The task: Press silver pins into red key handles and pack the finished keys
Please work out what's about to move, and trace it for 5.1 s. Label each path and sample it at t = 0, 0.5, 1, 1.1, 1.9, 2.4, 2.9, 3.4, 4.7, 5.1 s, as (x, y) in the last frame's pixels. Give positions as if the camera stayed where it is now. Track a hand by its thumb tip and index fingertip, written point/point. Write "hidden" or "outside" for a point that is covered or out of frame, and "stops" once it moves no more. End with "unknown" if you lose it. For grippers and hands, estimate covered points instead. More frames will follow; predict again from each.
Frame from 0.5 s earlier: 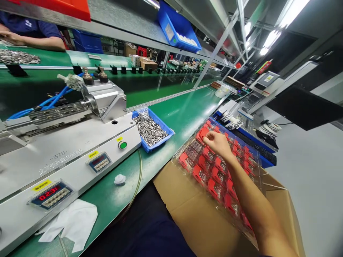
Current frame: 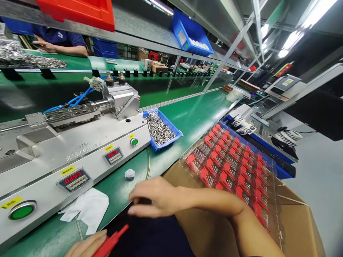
red key handle: (163, 172) (86, 227) (96, 218) (101, 216) (102, 207) (104, 207) (103, 207) (104, 207) (81, 222) (83, 221)
small white glue bottle: (129, 174) (129, 174) (129, 174) (114, 187) (136, 182) (138, 183) (140, 183) (141, 183) (126, 178) (126, 178)
right hand: (127, 213)/(130, 205) (121, 193)/(114, 167) (117, 192)/(111, 178) (117, 194)/(114, 183) (131, 186)/(137, 186) (131, 186)/(139, 186) (131, 186)/(139, 186) (132, 186)/(139, 187) (155, 131)/(151, 130) (158, 130)/(155, 130)

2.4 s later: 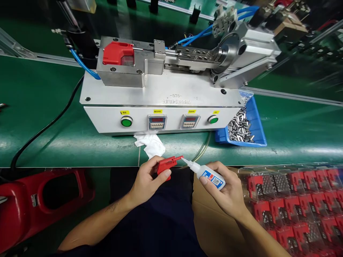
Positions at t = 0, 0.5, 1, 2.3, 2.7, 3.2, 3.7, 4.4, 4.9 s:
red key handle: (166, 166) (165, 166) (165, 166) (144, 160) (146, 161) stops
small white glue bottle: (209, 176) (209, 176) (209, 176) (186, 152) stops
small silver pin: hidden hidden hidden hidden hidden hidden (254, 113) (250, 120) (254, 120)
left hand: (171, 169)/(169, 167) (170, 168)/(168, 168) (170, 169)/(168, 167) (148, 160)/(145, 152) (150, 160)/(147, 154) (151, 160)/(149, 155) stops
right hand: (200, 172)/(204, 177) (200, 172)/(205, 177) (199, 172)/(204, 177) (244, 129)/(238, 124) (239, 127)/(233, 125) (236, 127)/(234, 127) (254, 117)/(250, 114) (251, 118)/(250, 120) (256, 119)/(252, 116)

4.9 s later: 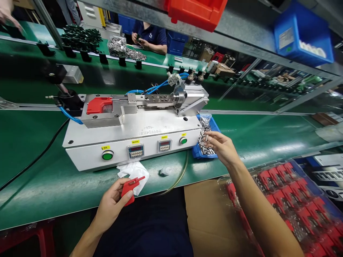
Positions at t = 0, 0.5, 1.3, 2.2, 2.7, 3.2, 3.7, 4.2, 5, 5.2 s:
red key handle: (129, 189) (130, 189) (130, 189) (133, 182) stops
small silver pin: (206, 136) (207, 139) (198, 137) (124, 87) (136, 88) (121, 87) hidden hidden hidden hidden
right hand: (205, 136)/(205, 133) (207, 139)/(208, 135) (199, 140)/(200, 134) (127, 85)/(123, 86) (139, 89)/(136, 88) (123, 87)/(119, 84) (123, 91)/(116, 95) (118, 92)/(112, 94) (109, 96)/(104, 99) (110, 96)/(106, 100)

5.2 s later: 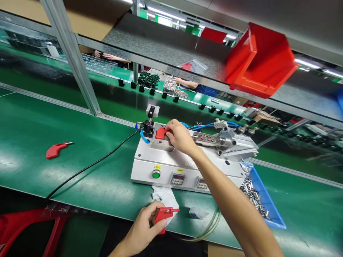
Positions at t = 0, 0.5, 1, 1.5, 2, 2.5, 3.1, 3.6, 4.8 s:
red key handle: (161, 133) (170, 122) (216, 173) (211, 165) stops
red key handle: (163, 216) (163, 215) (160, 214) (159, 201) (172, 205) (165, 134) (163, 132) stops
left hand: (166, 219)/(165, 214) (167, 217)/(166, 212) (165, 215)/(164, 204) (167, 204)/(163, 194) (177, 209)/(181, 196) (165, 138)/(165, 133) (166, 136)/(164, 136) (164, 148)/(164, 141) (152, 172)/(146, 178)
right hand: (169, 132)/(165, 134) (177, 123)/(175, 125) (221, 170)/(218, 170) (199, 195)/(194, 184) (183, 206)/(179, 201) (210, 200)/(207, 184) (223, 204)/(216, 199) (224, 189)/(218, 183) (224, 185)/(222, 183)

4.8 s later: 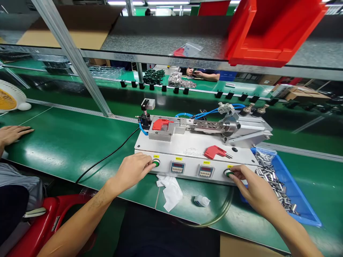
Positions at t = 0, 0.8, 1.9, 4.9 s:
left hand: (152, 161)/(147, 167) (152, 162)/(148, 168) (155, 187)/(153, 193) unknown
right hand: (230, 172)/(229, 172) (231, 173)/(229, 173) (229, 159)/(227, 151) outside

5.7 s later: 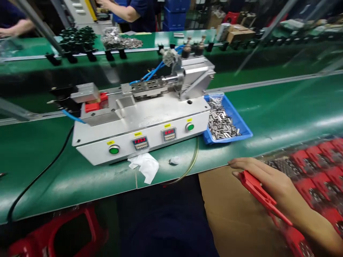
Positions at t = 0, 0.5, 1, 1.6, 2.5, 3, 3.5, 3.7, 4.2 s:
red key handle: (257, 191) (160, 208) (143, 186) (149, 186) (151, 186) (150, 184) (150, 181) (150, 180) (152, 177)
small white glue bottle: (174, 161) (174, 161) (172, 161) (182, 166) (182, 172) (182, 171) (182, 168) (181, 167) (184, 164)
right hand: (242, 172)/(229, 169) (157, 219)/(167, 227) (173, 162)/(170, 158) (175, 167)/(174, 163) (174, 172)/(175, 171) (174, 171)/(175, 170) (175, 168)/(175, 167) (174, 167)/(175, 167) (176, 164)/(176, 163)

